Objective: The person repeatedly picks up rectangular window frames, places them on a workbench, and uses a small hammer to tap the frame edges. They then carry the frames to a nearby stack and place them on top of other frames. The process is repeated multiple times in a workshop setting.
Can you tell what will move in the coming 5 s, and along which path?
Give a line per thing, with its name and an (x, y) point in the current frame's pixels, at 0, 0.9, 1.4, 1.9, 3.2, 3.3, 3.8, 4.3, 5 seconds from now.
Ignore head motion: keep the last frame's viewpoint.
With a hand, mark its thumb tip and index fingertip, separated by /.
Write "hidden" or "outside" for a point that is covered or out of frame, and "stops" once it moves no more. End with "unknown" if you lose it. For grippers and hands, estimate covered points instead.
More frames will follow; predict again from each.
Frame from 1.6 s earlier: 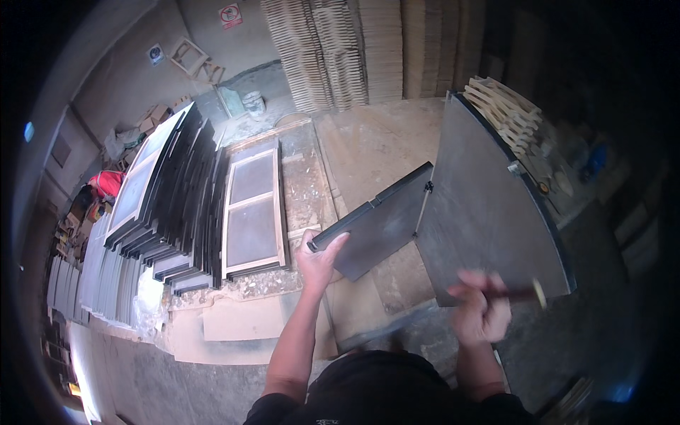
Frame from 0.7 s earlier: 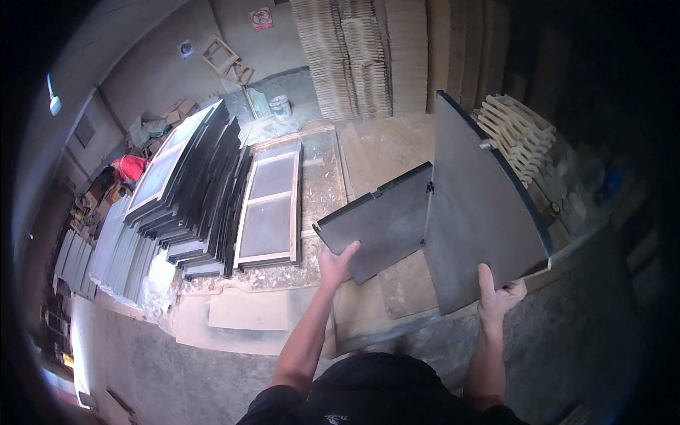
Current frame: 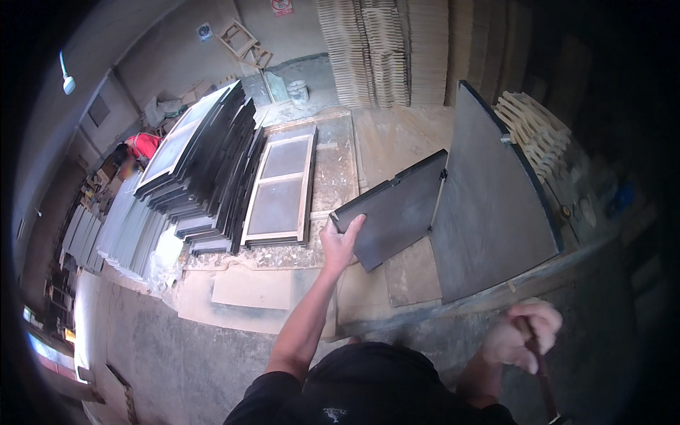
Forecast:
gray hinged folding panel with wooden frame: (457, 207) (465, 208) (465, 210) (464, 212) (473, 261) (476, 266) (461, 277) (468, 295) (464, 388)
flat reddish-brown sanding stick: (542, 372) (348, 227) (339, 209) (529, 356) (585, 270) (585, 273) (583, 306) (532, 385) outside
left hand: (361, 217)/(355, 215) (369, 219)/(355, 220) (369, 219)/(357, 218) (367, 223)/(357, 221) (402, 297)/(399, 267) (404, 305)/(402, 277) (382, 308)/(385, 281) (377, 309)/(385, 288) (394, 380)/(406, 366)
right hand: (521, 345)/(528, 307) (360, 253)/(363, 248) (356, 233)/(358, 230) (482, 311)/(530, 300) (552, 278)/(555, 260) (557, 281)/(554, 272) (561, 306)/(552, 290) (511, 379)/(508, 372) outside

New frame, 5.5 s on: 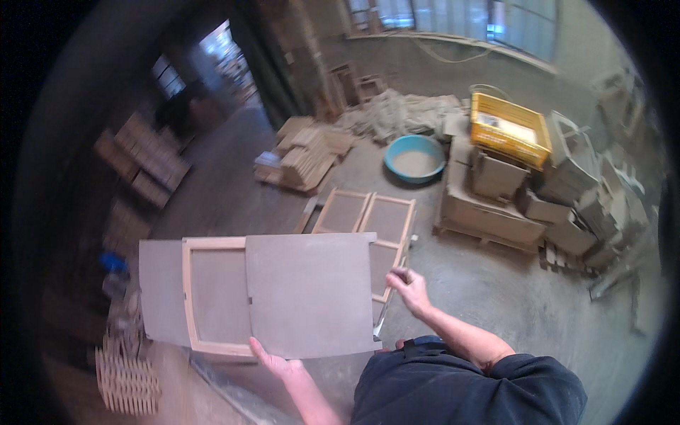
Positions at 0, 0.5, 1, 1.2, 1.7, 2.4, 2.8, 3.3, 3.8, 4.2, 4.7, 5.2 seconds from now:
gray hinged folding panel with wooden frame: (250, 297) (321, 268) (348, 271) (369, 271) (379, 243) (378, 248) (375, 248) (370, 253) stops
flat reddish-brown sanding stick: (406, 260) (430, 273) (428, 232) (428, 215) (404, 185) (400, 200) (398, 200) (422, 246) (429, 277) (382, 321) (353, 361) (353, 385)
left hand: (249, 339)/(258, 324) (321, 297)/(328, 293) (333, 309)/(341, 305) (367, 311)/(376, 310) (406, 267)/(407, 273) (398, 278)/(398, 283) (394, 275)/(395, 279) (404, 275)/(405, 281) (403, 395)/(403, 402) outside/(457, 421) outside outside
right hand: (388, 276)/(389, 271) (405, 284)/(409, 292) (416, 253)/(426, 253) (424, 235)/(431, 233) (408, 200)/(408, 198) (402, 205)/(408, 202) (401, 205)/(405, 199) (429, 249)/(432, 244) (440, 279)/(441, 274) (396, 320)/(401, 313) (360, 358)/(363, 351) (365, 385)/(366, 377)

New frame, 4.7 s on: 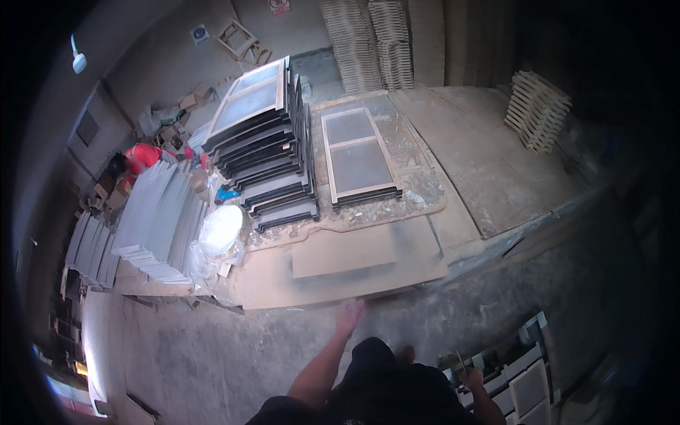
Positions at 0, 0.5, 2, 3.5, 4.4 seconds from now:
gray hinged folding panel with wooden frame: (357, 150) (357, 150) (361, 177) (500, 137) (484, 126)
flat reddish-brown sanding stick: (462, 364) (453, 358) (435, 374) (516, 92) (533, 111)
left hand: (360, 304)/(354, 308) (337, 206)/(329, 216) (353, 219)/(354, 220) (450, 245)/(434, 222) (443, 229)/(428, 207)
right hand: (460, 373)/(461, 378) (446, 368)/(448, 372) (425, 379)/(428, 383) (494, 103)/(514, 110) (496, 115)/(503, 113)

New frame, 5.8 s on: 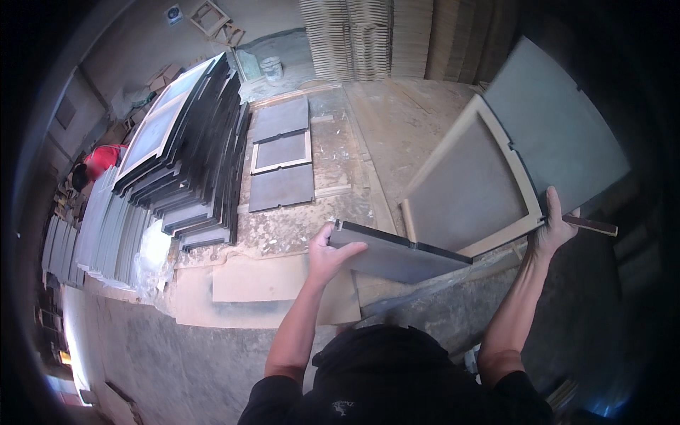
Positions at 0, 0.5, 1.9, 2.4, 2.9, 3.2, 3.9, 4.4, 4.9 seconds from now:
gray hinged folding panel with wooden frame: (478, 191) (480, 210) (521, 224) (512, 235) (520, 282) (503, 314) (488, 378) (474, 419) outside
flat reddish-brown sanding stick: (590, 224) (576, 213) (620, 297) (601, 323) (598, 382) (580, 394) outside outside outside
left hand: (362, 244)/(349, 231) (337, 231)/(326, 221) (355, 227)/(364, 230) (362, 238)/(366, 249) (425, 291)/(410, 227) (409, 328)/(418, 304) (397, 384)/(410, 357) (374, 404)/(377, 364) outside/(472, 401)
right hand: (551, 188)/(561, 183) (541, 183)/(546, 189) (578, 271)/(594, 252) (552, 283)/(570, 284) (559, 353)/(587, 316) (551, 376)/(569, 352) outside/(547, 418) outside outside

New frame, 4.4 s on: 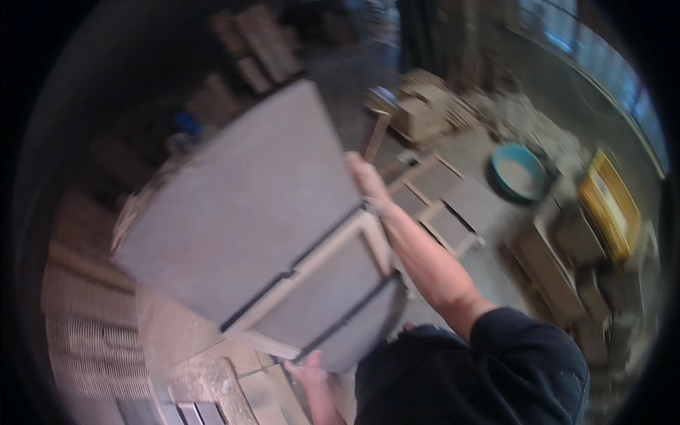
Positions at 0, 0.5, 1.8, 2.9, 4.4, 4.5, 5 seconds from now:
gray hinged folding panel with wooden frame: (282, 260) (351, 186) (451, 199) (446, 223) (440, 225) stops
flat reddish-brown sanding stick: (375, 138) (422, 216) (472, 234) (452, 266) (447, 272) (450, 281) (469, 294)
left hand: (314, 348)/(286, 351) (314, 265)/(297, 254) (404, 244)/(402, 233) (406, 241)/(398, 237) (410, 240)/(398, 226) (418, 249)/(404, 237) (421, 283)/(406, 274)
right hand: (348, 158)/(346, 174) (402, 226)/(405, 232) (464, 234)/(476, 242) (446, 265)/(448, 276) (446, 276)/(449, 284) (454, 287)/(455, 292) (466, 303)/(470, 306)

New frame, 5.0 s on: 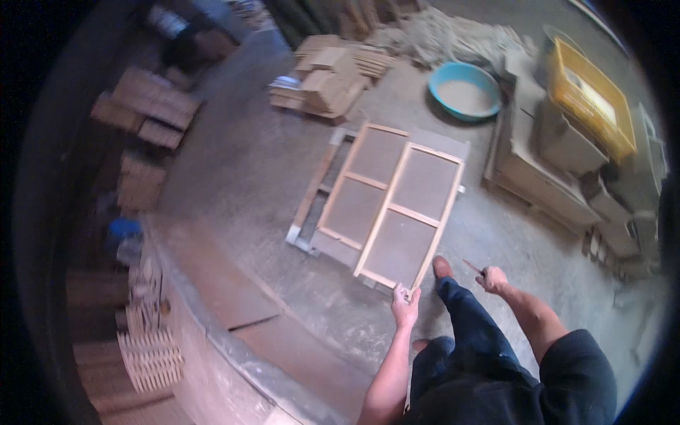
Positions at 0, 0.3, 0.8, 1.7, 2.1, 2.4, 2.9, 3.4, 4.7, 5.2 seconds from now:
gray hinged folding panel with wooden frame: hidden outside outside outside outside outside outside outside (190, 414) (178, 405)
flat reddish-brown sanding stick: (475, 268) (418, 305) (358, 340) (326, 362) (331, 365) (337, 373) (336, 382) (338, 395) (155, 365) (130, 362)
left hand: (418, 290)/(398, 284) (364, 377)/(352, 378) outside outside outside outside outside outside (208, 412)/(212, 401) (225, 416)/(220, 423)
right hand: (476, 280)/(481, 278) (425, 312)/(431, 310) (367, 345)/(372, 336) (332, 365)/(338, 360) (335, 371)/(345, 363) (342, 380)/(353, 371) (342, 389)/(354, 381) (345, 403)/(350, 392) (171, 386)/(170, 379) (132, 371)/(137, 367)

